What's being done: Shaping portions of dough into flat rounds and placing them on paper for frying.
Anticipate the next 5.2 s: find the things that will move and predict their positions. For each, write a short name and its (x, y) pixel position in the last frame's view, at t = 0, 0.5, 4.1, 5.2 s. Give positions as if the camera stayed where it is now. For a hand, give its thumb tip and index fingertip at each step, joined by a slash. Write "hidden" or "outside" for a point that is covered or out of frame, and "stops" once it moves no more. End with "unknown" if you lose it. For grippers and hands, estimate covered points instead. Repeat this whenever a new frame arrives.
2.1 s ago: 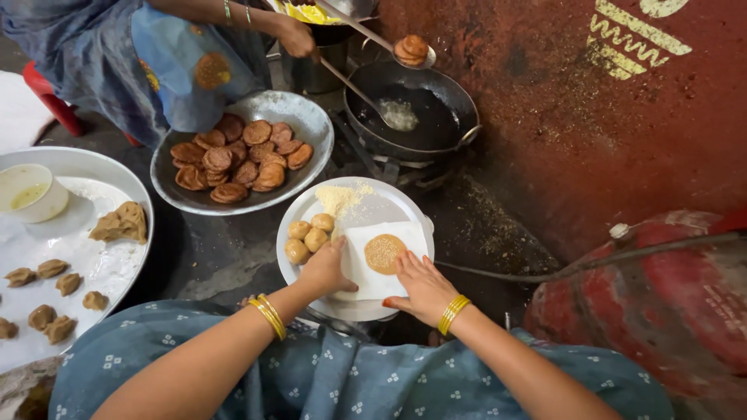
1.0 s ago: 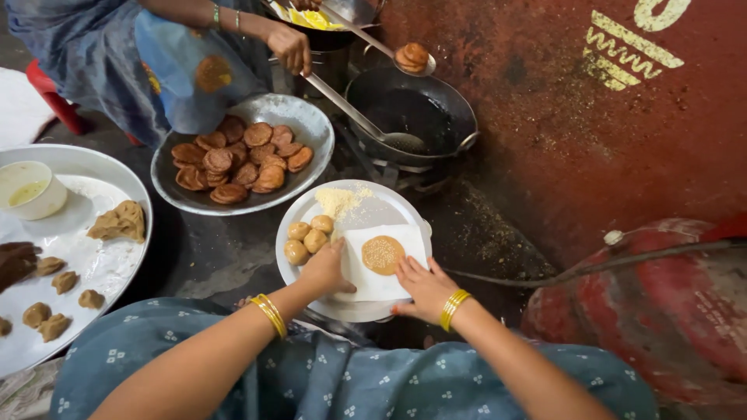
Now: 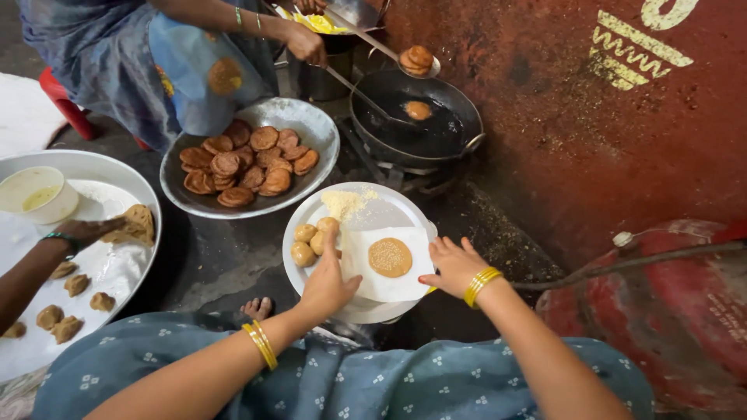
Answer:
sesame-coated dough round: (390, 257) (391, 258) hidden (408, 136)
tan dough portion: (303, 253) (303, 253) (326, 249) (375, 274)
white paper sheet: (388, 264) (388, 265) (337, 273) (337, 273)
left hand: (358, 281)/(330, 227) (358, 272)/(343, 276) outside (351, 236)/(380, 228)
right hand: (417, 281)/(429, 244) (394, 316)/(402, 267) (336, 258)/(313, 244) (347, 266)/(344, 222)

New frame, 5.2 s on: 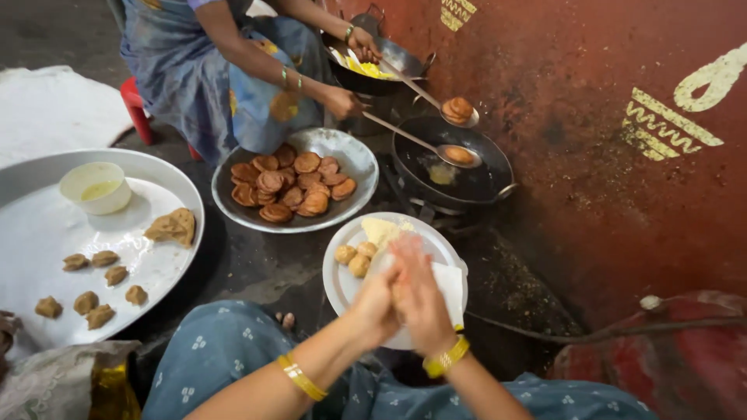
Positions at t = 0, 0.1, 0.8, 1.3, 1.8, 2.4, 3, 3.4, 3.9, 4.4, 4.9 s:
tan dough portion: (409, 300) (416, 304) (417, 307) (418, 309) (433, 238) (411, 227) (401, 236) (426, 260) (415, 289) (413, 283) (417, 297)
white paper sheet: (441, 292) (441, 292) (441, 292) (441, 292) (430, 291) (431, 275) (425, 284) (433, 308) (447, 303) (445, 266) (450, 270)
left hand: (390, 260)/(418, 257) (416, 274)/(446, 281) (437, 273)/(466, 286) (382, 250)/(410, 262) (392, 307)/(378, 292) (392, 317)/(377, 302) (383, 322)/(385, 299) (386, 319)/(387, 297) (384, 313)/(381, 285) (385, 314)/(385, 281) (388, 325)/(388, 283)
right hand: (392, 288)/(393, 246) (417, 280)/(417, 243) (434, 300)/(439, 258) (413, 320)/(420, 283) (438, 237)/(428, 233) (415, 233)/(409, 220) (408, 244)/(401, 231) (442, 258)/(427, 255) (427, 303)/(420, 282) (408, 328)/(411, 281) (423, 298)/(411, 283)

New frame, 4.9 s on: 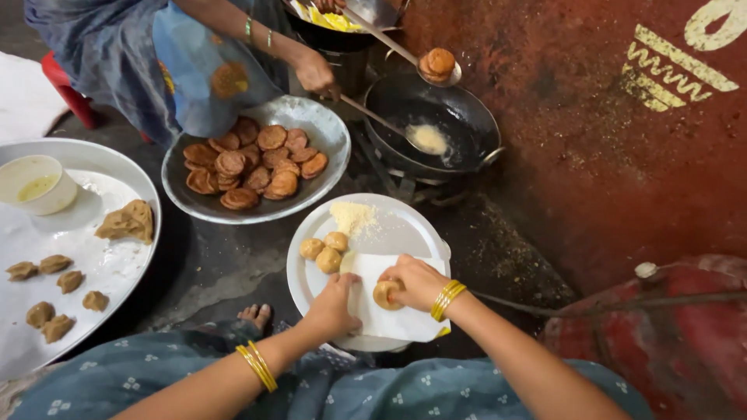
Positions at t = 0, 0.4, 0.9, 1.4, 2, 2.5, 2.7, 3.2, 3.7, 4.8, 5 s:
left hand: (358, 325)/(357, 279) (359, 329)/(357, 282) (358, 327)/(356, 281) (360, 330)/(358, 280) (359, 329)/(355, 278) (358, 330)/(353, 274) (357, 329)/(352, 270) (356, 322)/(351, 266) (355, 324)/(352, 272) stops
right hand: (394, 296)/(380, 279) (420, 286)/(407, 279) (368, 269)/(380, 226) (372, 341)/(385, 286) (363, 353)/(369, 295) (380, 352)/(390, 294) (377, 335)/(388, 282) (363, 358)/(372, 300) (380, 344)/(392, 291) (389, 344)/(398, 291) (390, 334)/(400, 282)

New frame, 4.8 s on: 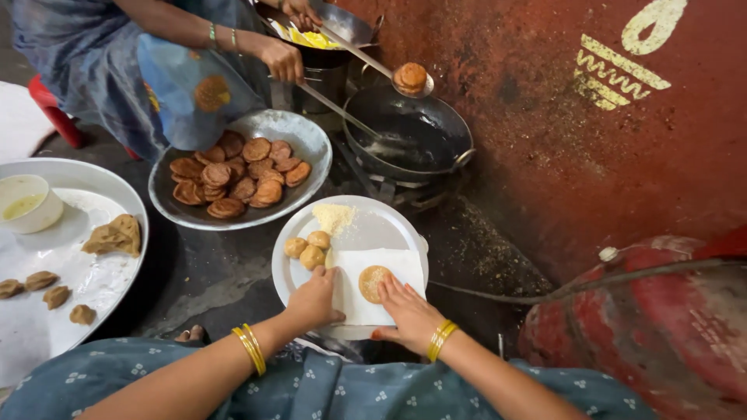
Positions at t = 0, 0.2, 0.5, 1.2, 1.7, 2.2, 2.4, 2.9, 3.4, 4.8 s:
left hand: (342, 322)/(335, 268) (343, 322)/(335, 268) (343, 322)/(337, 270) (342, 314)/(350, 258) (339, 319)/(347, 253) (334, 321)/(339, 271) (334, 322)/(340, 268) (336, 323)/(342, 258) (336, 321)/(341, 253) (333, 323)/(343, 251)
right hand: (373, 332)/(380, 283) (374, 323)/(382, 275) (370, 311)/(379, 268) (365, 303)/(373, 260) (354, 347)/(357, 291) (374, 334)/(381, 283) (363, 331)/(371, 281) (359, 312)/(366, 270) (356, 350)/(360, 295) (346, 347)/(354, 290)

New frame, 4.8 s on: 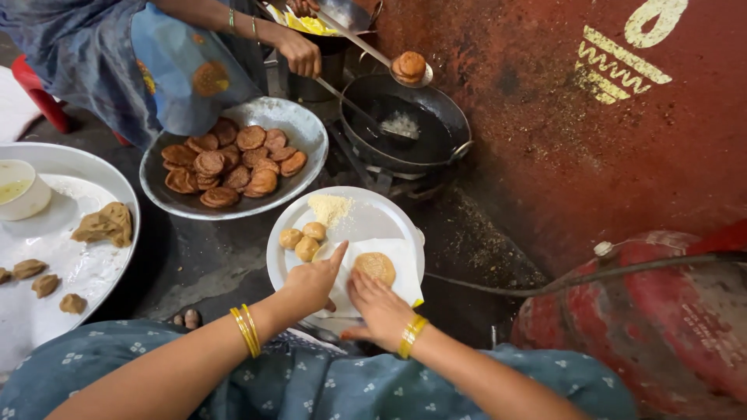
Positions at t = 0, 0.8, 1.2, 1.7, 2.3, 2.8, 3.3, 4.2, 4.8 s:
left hand: (330, 312)/(341, 240) (329, 311)/(342, 237) (328, 312)/(342, 238) (331, 314)/(346, 240) (332, 315)/(345, 240) (329, 313)/(344, 240) (329, 316)/(345, 241) (322, 279)/(310, 262) (345, 279)/(331, 276)
right hand: (343, 336)/(352, 280) (379, 320)/(389, 272) (357, 330)/(366, 278) (345, 313)/(360, 264) (352, 339)/(363, 281) (369, 301)/(387, 258) (385, 305)/(397, 259) (392, 322)/(398, 272) (364, 327)/(370, 273)

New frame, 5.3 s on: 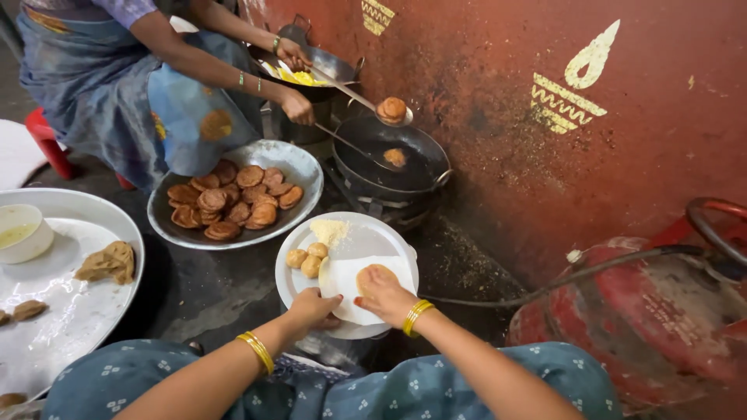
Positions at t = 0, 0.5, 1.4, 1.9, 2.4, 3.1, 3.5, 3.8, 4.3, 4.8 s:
tan dough portion: (377, 281) (396, 246) (423, 198) (392, 189) (384, 188) (366, 186) stops
tan dough portion: (296, 258) (296, 258) (296, 258) (296, 258) (296, 258) (294, 262) hidden hidden hidden (355, 285)
white paper sheet: (368, 288) (366, 300) (358, 286) hidden hidden (331, 322) stops
left hand: (341, 295)/(337, 303) (359, 279)/(364, 276) (314, 315)/(300, 330) unknown
right hand: (356, 306)/(366, 271) (372, 277)/(373, 270) (430, 195)/(423, 196) (396, 190)/(397, 187) (389, 180)/(386, 175) (293, 258)/(295, 255) (267, 273)/(252, 241) (294, 288)/(277, 247) (310, 324)/(305, 293) (353, 291)/(352, 273)

